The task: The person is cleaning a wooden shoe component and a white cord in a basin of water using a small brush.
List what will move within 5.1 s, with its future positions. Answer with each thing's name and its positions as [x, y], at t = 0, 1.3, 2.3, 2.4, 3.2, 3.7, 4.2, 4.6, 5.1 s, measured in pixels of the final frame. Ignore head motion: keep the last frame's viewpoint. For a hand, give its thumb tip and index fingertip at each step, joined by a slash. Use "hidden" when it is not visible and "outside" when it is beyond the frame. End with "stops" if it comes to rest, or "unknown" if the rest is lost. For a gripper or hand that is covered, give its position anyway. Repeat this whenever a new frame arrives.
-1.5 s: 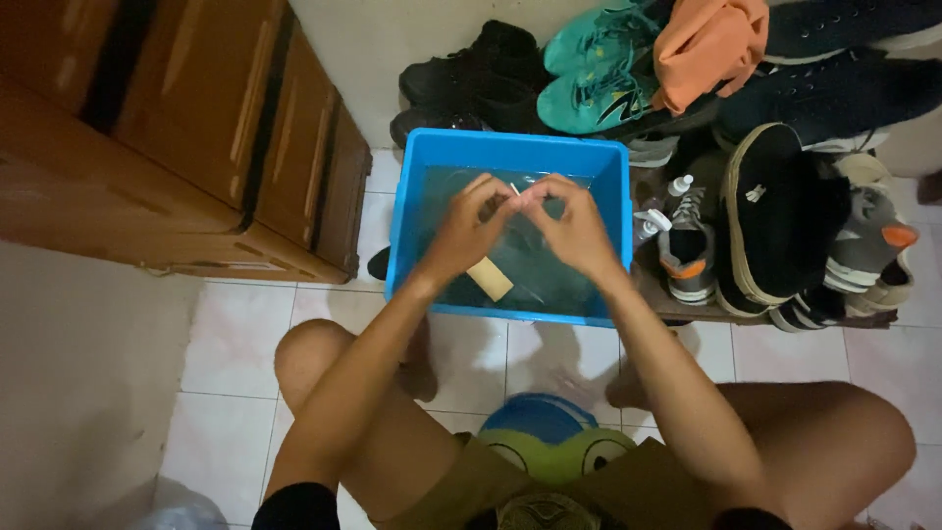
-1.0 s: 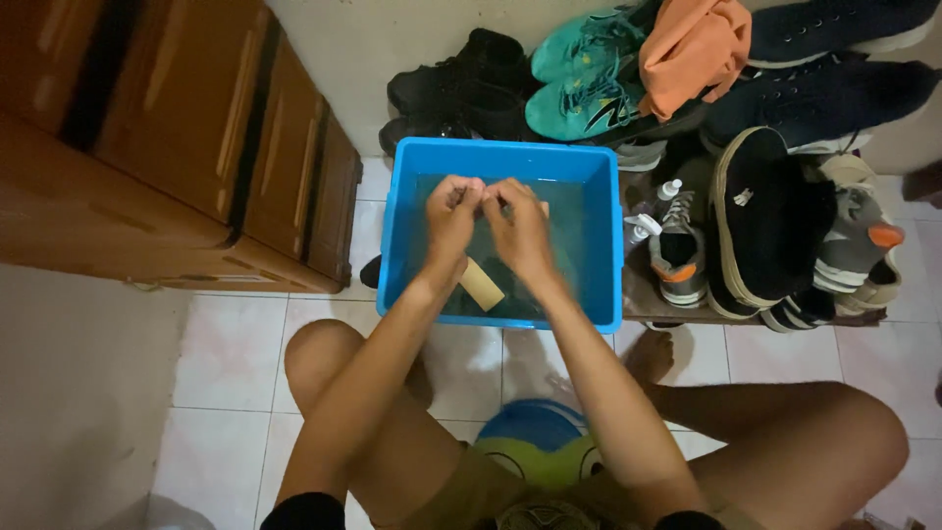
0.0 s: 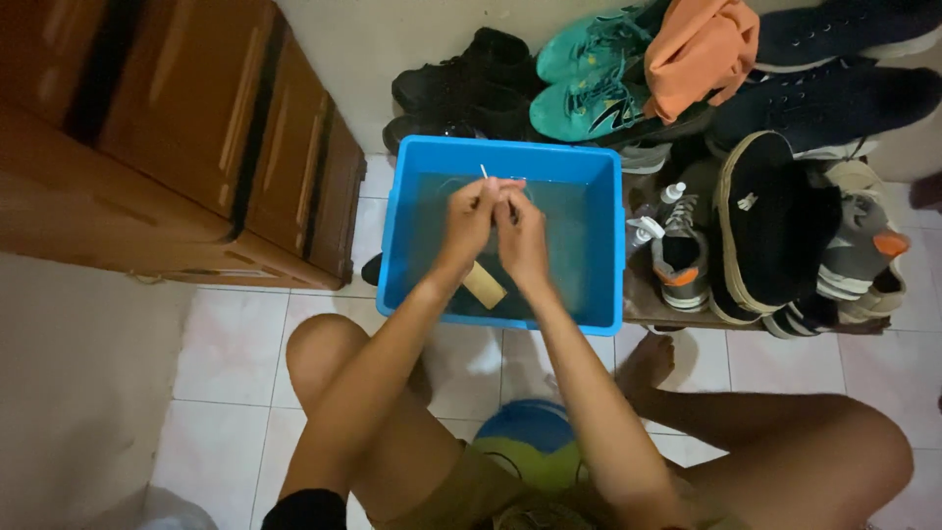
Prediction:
white shoelace: [490, 184] [470, 212] [505, 196] [503, 195] [487, 211] [517, 196] [503, 191] [488, 199] [479, 208]
left hand: [502, 175]/[526, 187] [416, 123]/[433, 141] [524, 177]/[492, 204] [511, 168]/[493, 203] [441, 137]/[443, 152] [510, 176]/[505, 197] [512, 183]/[494, 201] [470, 156]/[457, 174] [438, 140]/[441, 156]
right hand: [501, 197]/[495, 216] [510, 273]/[508, 294] [507, 214]/[498, 233] [510, 213]/[499, 231] [533, 265]/[532, 280] [521, 228]/[516, 243] [506, 204]/[500, 227] [506, 220]/[504, 249] [523, 260]/[520, 274]

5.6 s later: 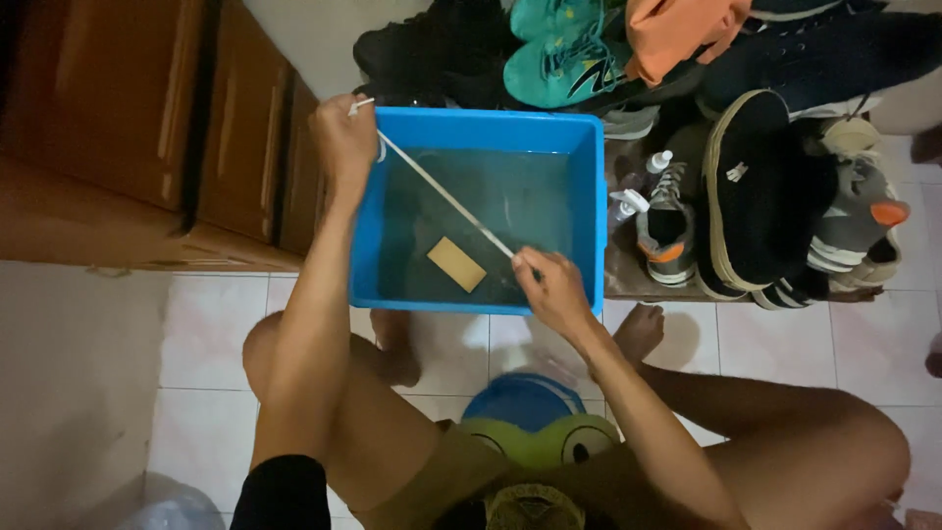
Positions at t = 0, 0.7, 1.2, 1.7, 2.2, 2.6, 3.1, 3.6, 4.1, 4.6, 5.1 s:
white shoelace: [442, 191] [471, 183] [461, 184] [453, 189] [452, 187] [483, 185] [466, 165] [453, 185] [437, 177] [429, 160] [462, 171]
left hand: [361, 98]/[369, 126] [489, 183]/[469, 206] [452, 142]/[449, 151] [404, 118]/[406, 129] [389, 98]/[389, 132] [485, 171]/[486, 177] [486, 157]/[459, 187] [433, 127]/[425, 144] [385, 96]/[395, 124] [401, 98]/[401, 133] [485, 161]/[467, 194]
right hand: [515, 259]/[523, 280] [475, 201]/[472, 221] [477, 205]/[472, 227] [503, 242]/[498, 254] [527, 255]/[535, 282] [498, 223]/[497, 244] [479, 188]/[468, 216] [486, 230]/[485, 249] [507, 244]/[513, 270] [520, 243]/[531, 270] [475, 182]/[474, 210]

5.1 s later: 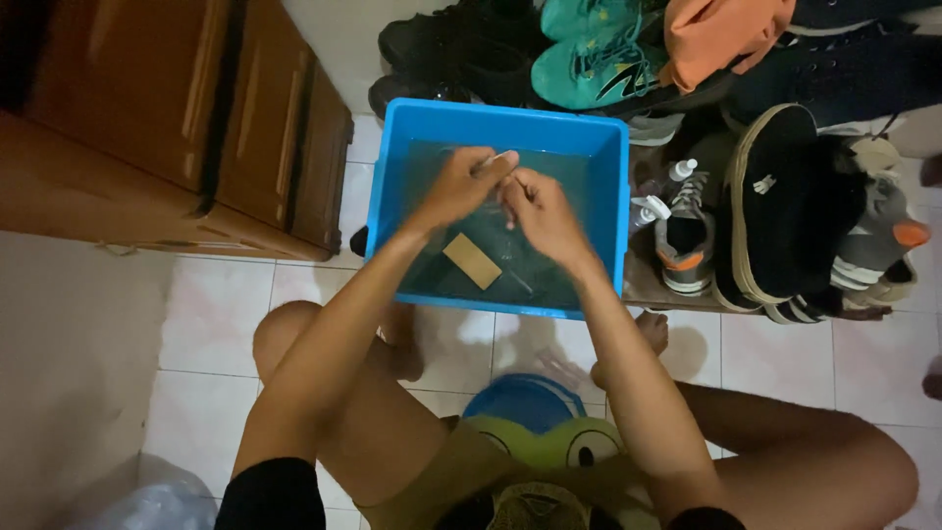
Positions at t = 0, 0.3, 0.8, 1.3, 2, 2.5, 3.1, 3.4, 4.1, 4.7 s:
white shoelace: [493, 165] [493, 163] [426, 104] [461, 142] [475, 162] [492, 182] [520, 200] [514, 203] [531, 205] outside
left hand: [518, 156]/[496, 189] [514, 159]/[485, 184] [439, 93]/[433, 127] [490, 145]/[462, 166] [484, 173]/[479, 176] [499, 191]/[490, 204] [520, 176]/[530, 181] [519, 173]/[529, 185] [534, 192]/[534, 193] [502, 180]/[508, 182]
right hand: [506, 177]/[502, 205] [505, 194]/[495, 213] [536, 221]/[538, 245] [563, 167]/[549, 162] [604, 123]/[597, 122] [540, 194]/[548, 140] [516, 204]/[528, 172] [518, 201]/[529, 172] [513, 220]/[526, 195] outside

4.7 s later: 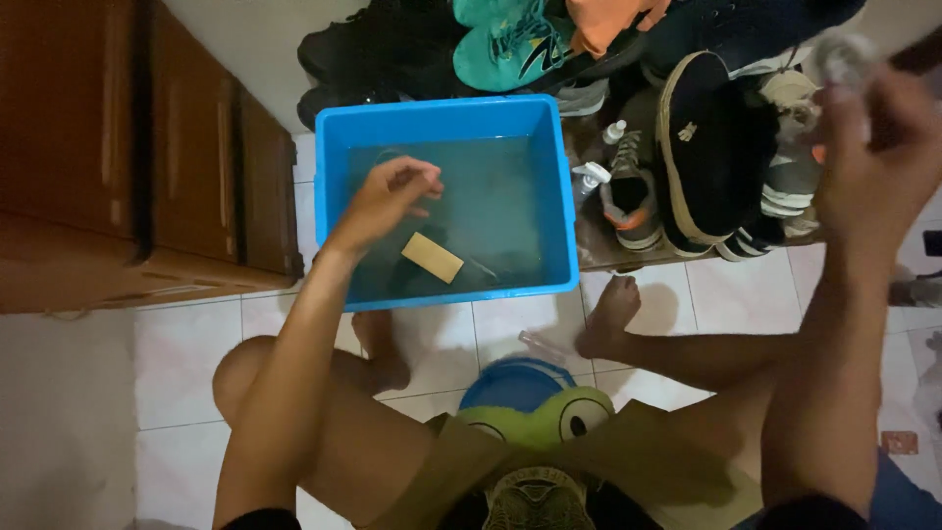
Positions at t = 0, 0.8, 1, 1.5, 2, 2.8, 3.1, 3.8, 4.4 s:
white shoelace: [842, 63] [723, 179] stops
greyish-white shoelace: [483, 269] [483, 269] [483, 269] [480, 269] [475, 261] [451, 193] stops
wooden block brush: [431, 258] [431, 258] [440, 263] [419, 214] [408, 180] [450, 195] [444, 198] [456, 188] [455, 182]
left hand: [433, 174]/[441, 176] [421, 241]/[416, 210] [427, 266]/[438, 241] [422, 241]/[417, 210] [424, 210]/[400, 174] [461, 220]/[453, 185] [457, 215]/[454, 190] [436, 177]/[450, 185] [437, 169]/[445, 181]
right hand: [835, 88]/[833, 82] [562, 204]/[560, 187] [509, 247]/[505, 242] [500, 267]/[499, 257] [488, 253]/[494, 254] [455, 199]/[455, 195] [455, 191]/[448, 173] [450, 190]/[477, 137] [457, 201]/[475, 177]

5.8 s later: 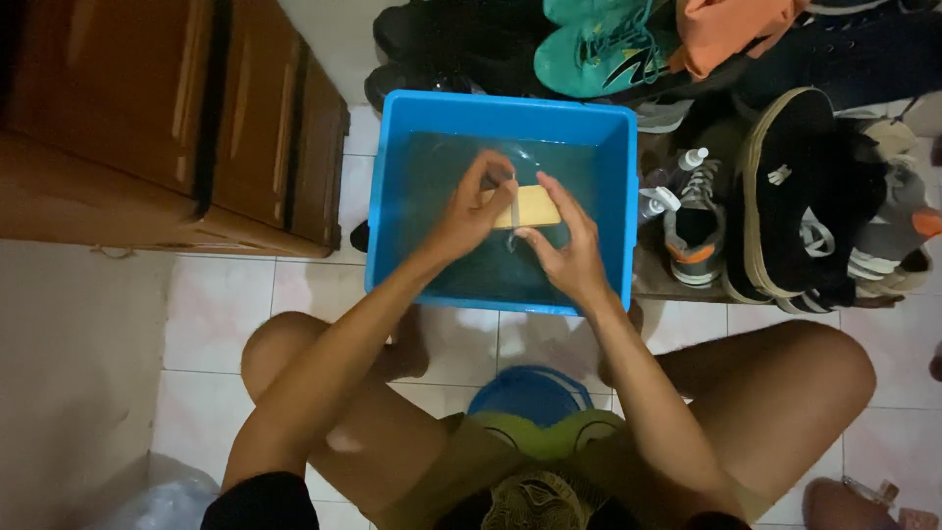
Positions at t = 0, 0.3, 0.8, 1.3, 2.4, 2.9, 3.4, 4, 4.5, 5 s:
greyish-white shoelace: [515, 208] [524, 204] [511, 205] [493, 200] [494, 202] [494, 198] [494, 200] stops
wooden block brush: [524, 206] [527, 204] [519, 204] [498, 197] stops
small toothbrush: hidden hidden hidden hidden [532, 217] [531, 214] [525, 219] [541, 194] [545, 188] [547, 184]
left hand: [517, 184]/[513, 172] [539, 247]/[528, 187] [530, 232]/[513, 191] [495, 229]/[495, 181] [503, 228]/[494, 194] stops
right hand: [517, 231]/[542, 176] [528, 226]/[555, 173] [521, 230]/[562, 151] [559, 240]/[556, 245] [539, 219]/[541, 229] [540, 219]/[538, 221] [531, 226]/[537, 234] [548, 199]/[552, 206] [553, 188]/[562, 201] [557, 185]/[570, 197]

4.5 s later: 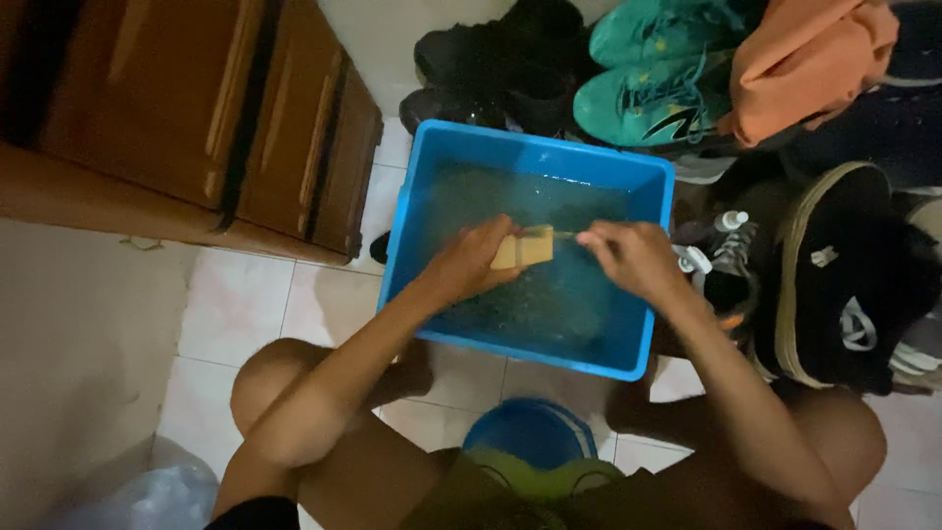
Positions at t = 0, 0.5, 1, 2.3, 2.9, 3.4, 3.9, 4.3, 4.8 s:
greyish-white shoelace: [518, 252] [521, 251] [525, 254] [524, 263] [498, 237] [524, 259] [537, 266] stops
wooden block brush: [523, 247] [525, 248] [530, 251] [530, 265] [501, 232] [528, 261] stops
small toothbrush: [571, 236] [574, 232] [577, 234] [574, 254] [583, 245] [575, 255] [589, 249] [568, 263] [566, 266]
left hand: [520, 273]/[518, 234] [526, 278]/[520, 238] [527, 279]/[524, 240] [523, 294]/[523, 250] [497, 260]/[495, 219] [521, 290]/[525, 252] [536, 290]/[539, 255] [532, 290]/[536, 253] [528, 291]/[530, 253]
right hand: [579, 237]/[588, 251] [584, 235]/[597, 247] [583, 237]/[597, 249] [578, 253]/[605, 259] [599, 251]/[600, 254] [586, 256]/[590, 255] [601, 246]/[608, 248] [568, 263]/[581, 267] [570, 260]/[586, 272]

